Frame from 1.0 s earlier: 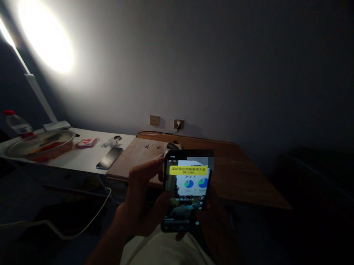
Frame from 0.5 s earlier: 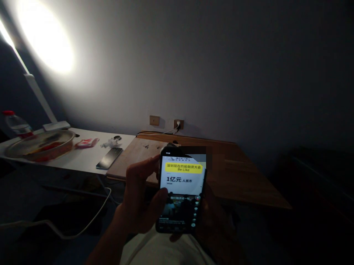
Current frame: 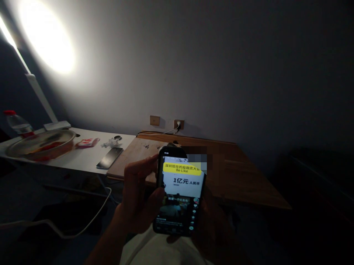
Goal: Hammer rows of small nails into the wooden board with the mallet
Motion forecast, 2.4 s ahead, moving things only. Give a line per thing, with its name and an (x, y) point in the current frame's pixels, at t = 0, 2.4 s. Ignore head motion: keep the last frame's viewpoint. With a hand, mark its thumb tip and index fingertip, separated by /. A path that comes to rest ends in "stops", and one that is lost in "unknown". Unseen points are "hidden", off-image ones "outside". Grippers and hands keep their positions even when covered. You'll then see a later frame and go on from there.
left hand: (160, 193)/(150, 160) (164, 195)/(157, 156)

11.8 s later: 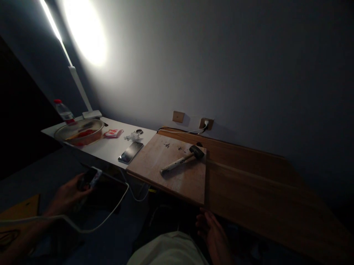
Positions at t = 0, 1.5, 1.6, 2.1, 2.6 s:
smartphone with colorful patterned case: (90, 179) (112, 151) stops
square wooden board: (173, 168) (171, 164) (172, 164) (188, 177) (196, 186)
left hand: (92, 183)/(88, 175) (132, 227)/(138, 229) (148, 226)/(157, 225) (188, 197)/(194, 186) (190, 199)/(194, 186)
right hand: (204, 212)/(201, 211) (191, 200)/(188, 194) (194, 200)/(189, 194) (227, 226)/(219, 216) (229, 211)/(225, 202)

